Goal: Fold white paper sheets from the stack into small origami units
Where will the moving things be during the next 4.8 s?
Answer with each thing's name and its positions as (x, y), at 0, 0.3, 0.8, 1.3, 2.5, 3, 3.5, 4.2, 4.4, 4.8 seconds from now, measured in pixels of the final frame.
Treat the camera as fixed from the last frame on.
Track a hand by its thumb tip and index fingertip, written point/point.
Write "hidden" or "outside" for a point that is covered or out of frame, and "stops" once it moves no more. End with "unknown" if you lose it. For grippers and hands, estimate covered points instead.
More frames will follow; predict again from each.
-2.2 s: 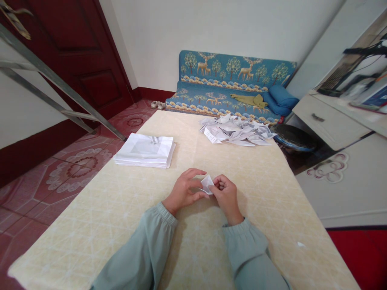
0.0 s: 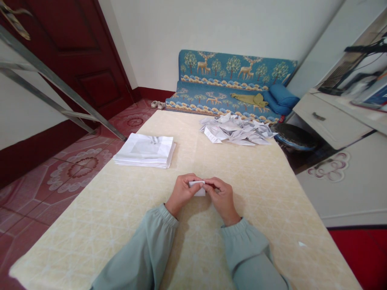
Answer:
folded white paper origami boat: (198, 188) (201, 190) (202, 194) (206, 175) (202, 183) (205, 191) (210, 187) (214, 187) (211, 182) (208, 178)
left hand: (204, 183)/(204, 185) (206, 185)/(205, 186) (204, 184)/(203, 188) (198, 174)/(199, 171) (205, 181)/(204, 179) (209, 188)/(207, 189) (209, 192)/(205, 194) (211, 192)/(204, 199) (207, 186)/(203, 194) (207, 183)/(205, 191)
right hand: (206, 185)/(203, 183) (208, 184)/(205, 184) (209, 187)/(207, 189) (210, 180)/(214, 182) (209, 182)/(207, 183) (208, 183)/(207, 185) (215, 180)/(214, 182) (219, 178)/(219, 182) (219, 177)/(218, 179) (214, 179)/(213, 180)

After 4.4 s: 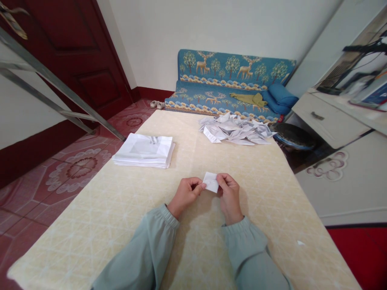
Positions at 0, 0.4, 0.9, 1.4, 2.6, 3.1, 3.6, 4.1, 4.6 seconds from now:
folded white paper origami boat: (210, 182) (207, 177) (204, 185) (204, 178) (205, 177) (204, 178) (204, 180) (202, 182) (201, 182)
left hand: (207, 186)/(202, 194) (206, 183)/(204, 191) (201, 180)/(200, 182) (200, 177)/(200, 175) (204, 183)/(205, 178) (203, 184)/(207, 180) (196, 178)/(201, 175) (193, 182)/(199, 174) (189, 180)/(196, 176)
right hand: (218, 177)/(217, 179) (213, 178)/(212, 179) (208, 182)/(206, 184) (212, 179)/(213, 176) (209, 184)/(209, 179) (210, 186)/(209, 182) (218, 182)/(214, 178) (215, 181)/(212, 177) (216, 183)/(211, 181)

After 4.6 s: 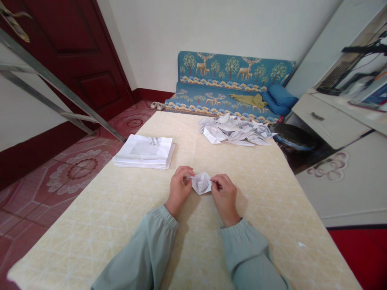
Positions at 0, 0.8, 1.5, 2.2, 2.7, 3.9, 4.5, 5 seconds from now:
left hand: (189, 181)/(196, 177) (199, 188)/(205, 178) (200, 186)/(203, 185) (202, 190)/(201, 181) (199, 187)/(201, 184) (203, 187)/(202, 173) (197, 183)/(198, 173) (204, 186)/(201, 170)
right hand: (216, 184)/(211, 182) (210, 187)/(206, 174) (213, 186)/(211, 174) (204, 190)/(199, 186) (205, 186)/(204, 187) (208, 187)/(201, 180) (204, 187)/(199, 185) (207, 183)/(208, 187)

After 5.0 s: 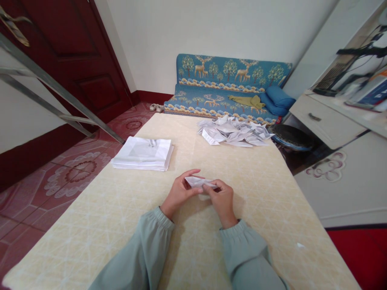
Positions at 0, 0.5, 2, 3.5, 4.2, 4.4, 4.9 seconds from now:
folded white paper origami boat: (199, 184) (201, 184) (195, 187) (207, 180) (211, 179) (211, 178) (203, 182)
left hand: (202, 188)/(199, 172) (200, 184)/(196, 174) (195, 179)/(192, 182) (205, 188)/(201, 193) (201, 183)/(205, 181) stops
right hand: (205, 185)/(206, 188) (204, 185)/(209, 177) (195, 190)/(198, 193) (209, 181)/(209, 188) (209, 181)/(208, 182) (209, 181)/(207, 179) (208, 183)/(204, 179)

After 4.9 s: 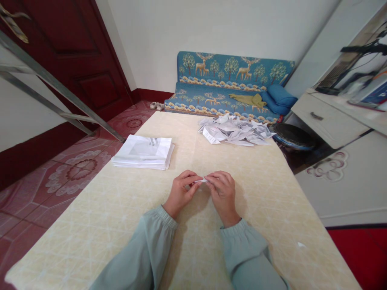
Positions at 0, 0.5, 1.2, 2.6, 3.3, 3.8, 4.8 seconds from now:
left hand: (201, 183)/(205, 180) (202, 184)/(205, 183) (198, 184)/(200, 186) (179, 170)/(181, 170) (186, 170)/(187, 171) (188, 170)/(189, 171) (198, 180)/(200, 178)
right hand: (209, 181)/(205, 178) (208, 183)/(205, 184) (206, 184)/(205, 186) (219, 179)/(216, 179) (217, 180)/(215, 180) (216, 181)/(213, 181) (210, 179)/(208, 181)

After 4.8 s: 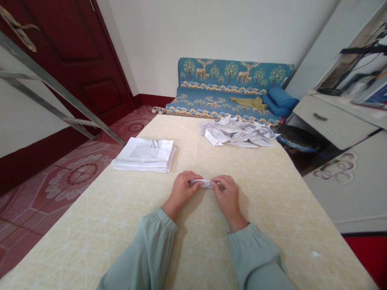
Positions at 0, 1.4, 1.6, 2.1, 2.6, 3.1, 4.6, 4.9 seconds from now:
left hand: (202, 183)/(203, 181) (196, 186)/(199, 188) (193, 185)/(197, 187) (190, 183)/(193, 185) (195, 184)/(195, 185) (196, 185)/(197, 185) (189, 177)/(191, 173) (198, 189)/(202, 179)
right hand: (214, 182)/(212, 183) (207, 186)/(204, 187) (208, 186)/(206, 187) (213, 185)/(211, 188) (214, 184)/(211, 186) (212, 185)/(210, 187) (223, 180)/(229, 192) (221, 179)/(226, 193)

